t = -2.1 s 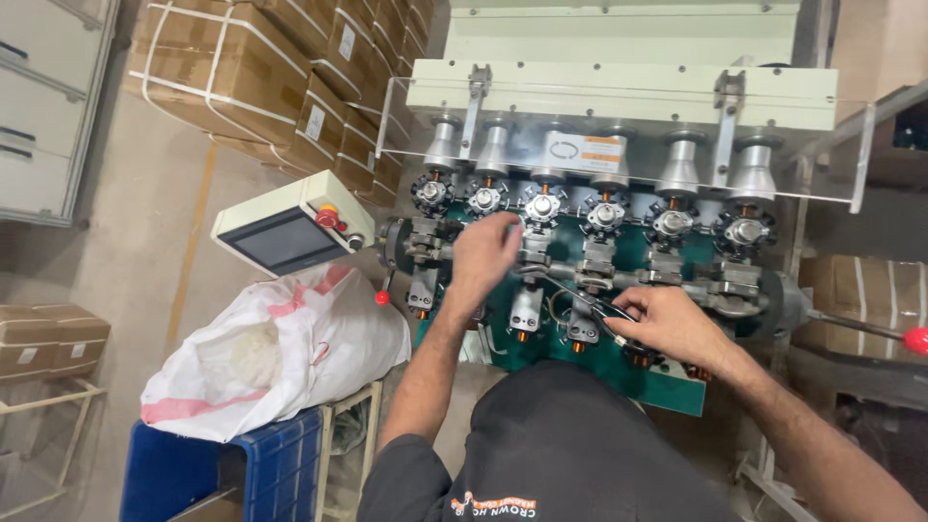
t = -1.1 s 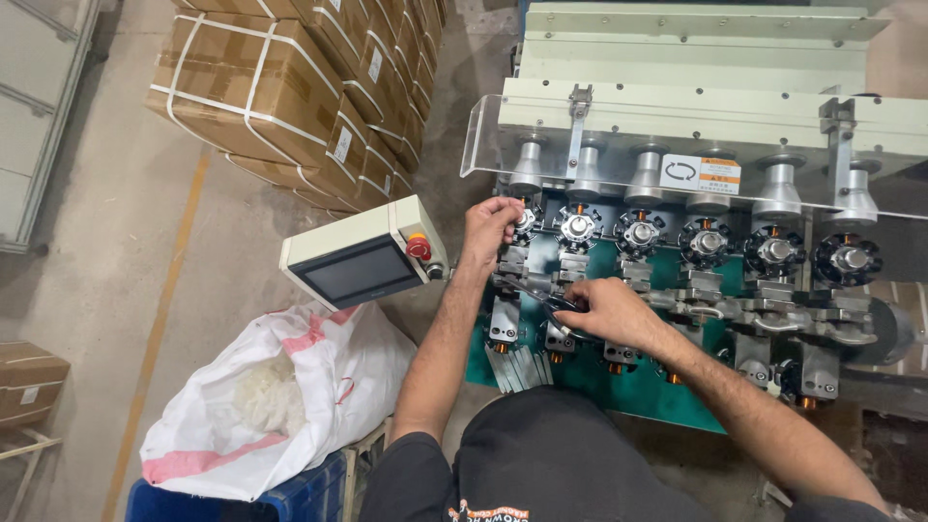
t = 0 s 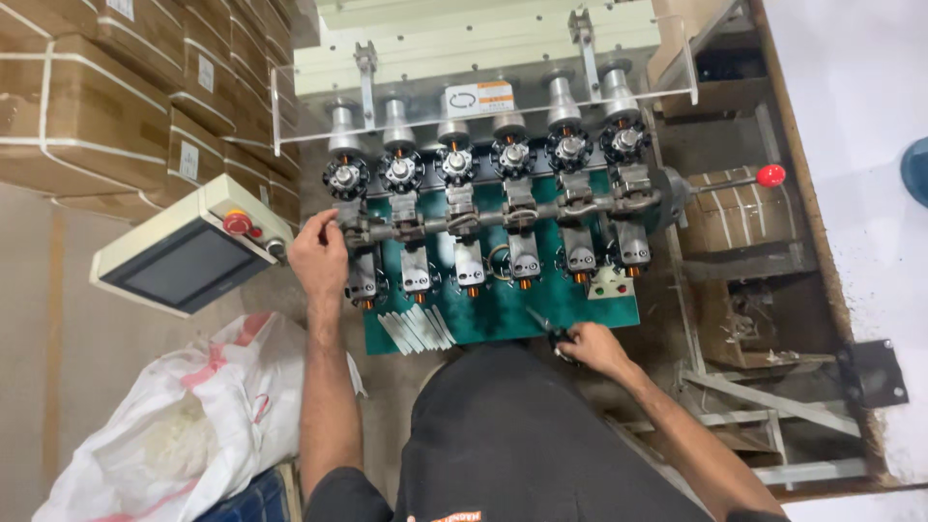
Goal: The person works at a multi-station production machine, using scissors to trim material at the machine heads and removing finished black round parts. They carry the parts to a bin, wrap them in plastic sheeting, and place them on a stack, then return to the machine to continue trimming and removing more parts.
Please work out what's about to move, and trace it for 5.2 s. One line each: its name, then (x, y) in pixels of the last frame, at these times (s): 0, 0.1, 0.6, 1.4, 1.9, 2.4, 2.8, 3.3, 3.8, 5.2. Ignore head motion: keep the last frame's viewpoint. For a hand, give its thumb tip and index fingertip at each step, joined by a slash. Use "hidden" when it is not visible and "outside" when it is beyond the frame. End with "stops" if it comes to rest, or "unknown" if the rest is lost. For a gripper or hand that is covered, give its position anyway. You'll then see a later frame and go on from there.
black-handled scissors: (551, 332) (560, 320) (558, 303) stops
black round part with copper coil: (362, 296) (362, 296) (362, 296) (365, 303) (434, 346) (520, 348) (542, 337) (536, 334) (405, 327) (385, 310)
left hand: (332, 226)/(334, 214) (346, 265)/(347, 254) (349, 326)/(350, 317) (355, 258)/(377, 256) (428, 322)/(417, 329) (506, 168)/(496, 151) (496, 173)/(501, 169) (543, 268)/(548, 238) (428, 323)/(418, 305) (388, 302)/(388, 294)
right hand: (555, 343)/(568, 338) (555, 326)/(571, 328) (507, 337)/(517, 336) (391, 268)/(373, 277) (436, 318)/(442, 346) (523, 317)/(522, 347) (539, 307)/(539, 335) (532, 306)/(537, 336) (455, 307)/(454, 328) (405, 326)/(401, 318)

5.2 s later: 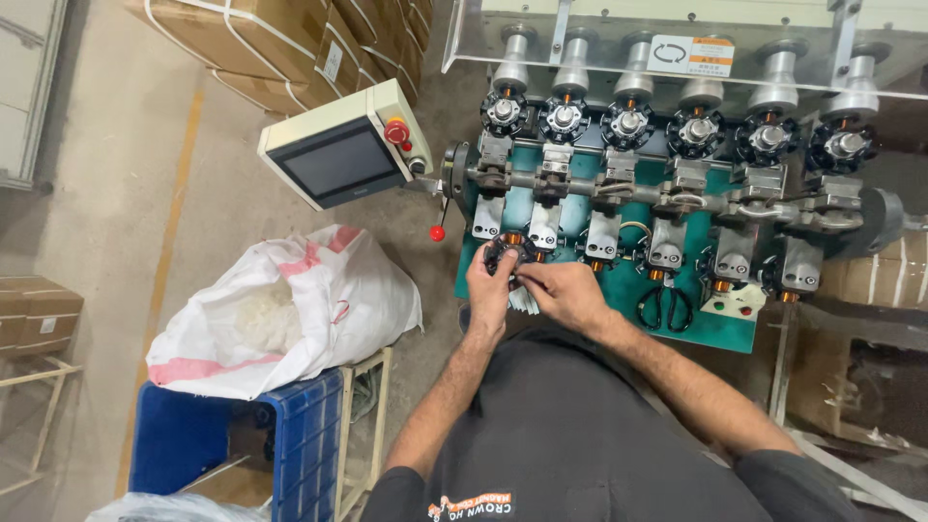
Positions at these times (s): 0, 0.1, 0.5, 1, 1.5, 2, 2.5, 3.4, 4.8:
black round part with copper coil: (508, 258) (510, 266) (470, 296) (485, 312) (521, 297) (546, 321) (574, 252) stops
black round part with copper coil: (542, 249) (542, 249) (542, 249) (542, 249) (542, 249) (542, 249) (542, 249) (555, 300) (602, 277)
left hand: (509, 251)/(509, 243) (508, 254)/(507, 245) (471, 292)/(473, 290) (492, 326)/(488, 297) (519, 293)/(529, 278) (544, 324)/(552, 288) (519, 243)/(534, 241) (573, 307)/(569, 287) (591, 276)/(590, 268)
right hand: (524, 280)/(520, 271) (530, 288)/(528, 282) (545, 307)/(540, 318) (518, 292)/(520, 300) (553, 278)/(559, 283) (560, 321)/(563, 308) (570, 269)/(560, 283) (565, 276)/(555, 305) (603, 303)/(605, 292)

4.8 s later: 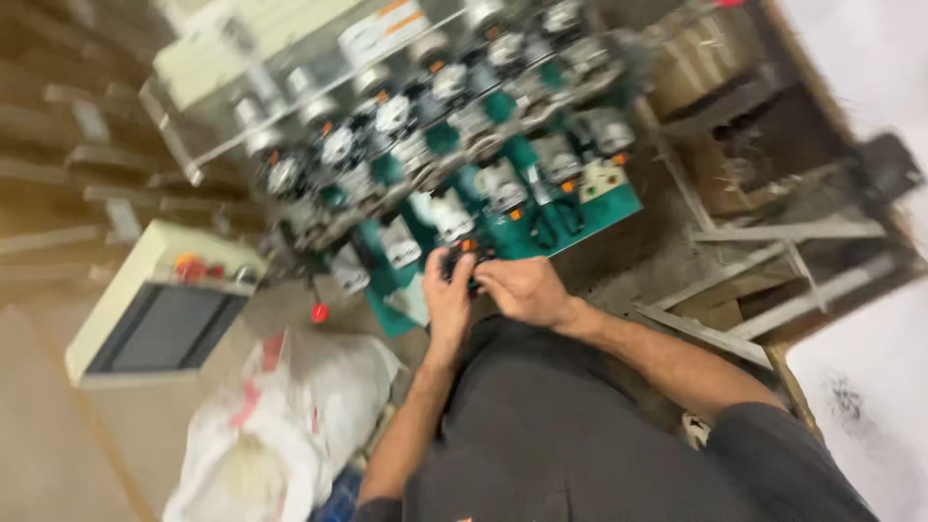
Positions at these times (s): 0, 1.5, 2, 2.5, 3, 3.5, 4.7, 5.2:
black round part with copper coil: (461, 265) (420, 300) (462, 314) (445, 258) stops
black round part with copper coil: (464, 238) (464, 238) (464, 238) (464, 238) (463, 238) (432, 277) (408, 320) (410, 351)
left hand: (465, 259)/(460, 251) (430, 308)/(416, 282) (458, 299)/(461, 292) (443, 251)/(457, 251) (435, 214)/(447, 205) (447, 269)/(435, 262) (405, 313)/(407, 309) (423, 351)/(393, 328)
right hand: (483, 282)/(477, 272) (445, 293)/(439, 279) (461, 307)/(466, 299) (462, 260)/(458, 260) (463, 204)/(449, 238) (463, 264)/(464, 267) (445, 297)/(450, 304) (416, 298)/(422, 304)

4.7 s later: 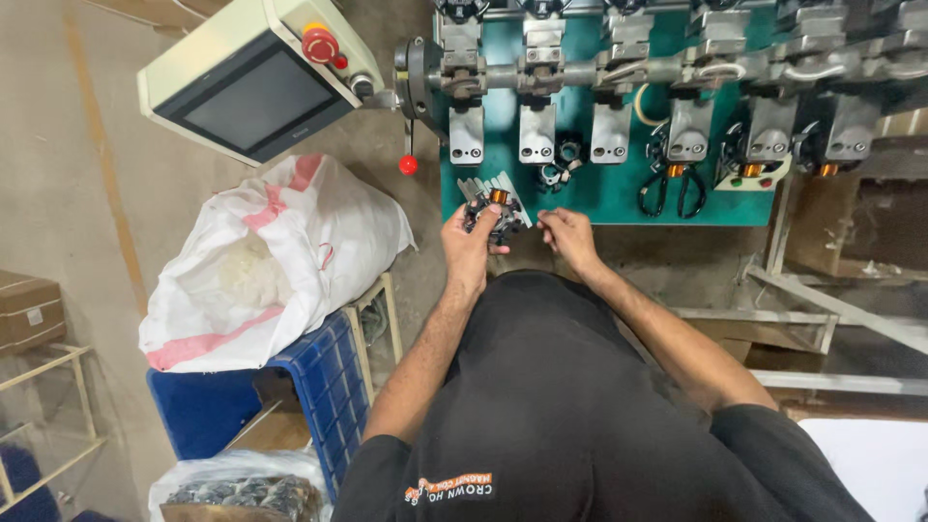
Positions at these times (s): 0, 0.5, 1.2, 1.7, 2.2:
black round part with copper coil: (496, 218) (482, 249) (537, 216) (543, 230) (595, 171)
left hand: (495, 208)/(496, 205) (490, 254)/(475, 218) (544, 226)/(545, 185) (550, 223)/(548, 207) (602, 127)/(591, 106)
right hand: (534, 212)/(535, 222) (513, 199)/(515, 208) (575, 215)/(574, 192) (553, 229)/(561, 220) (596, 152)/(595, 134)

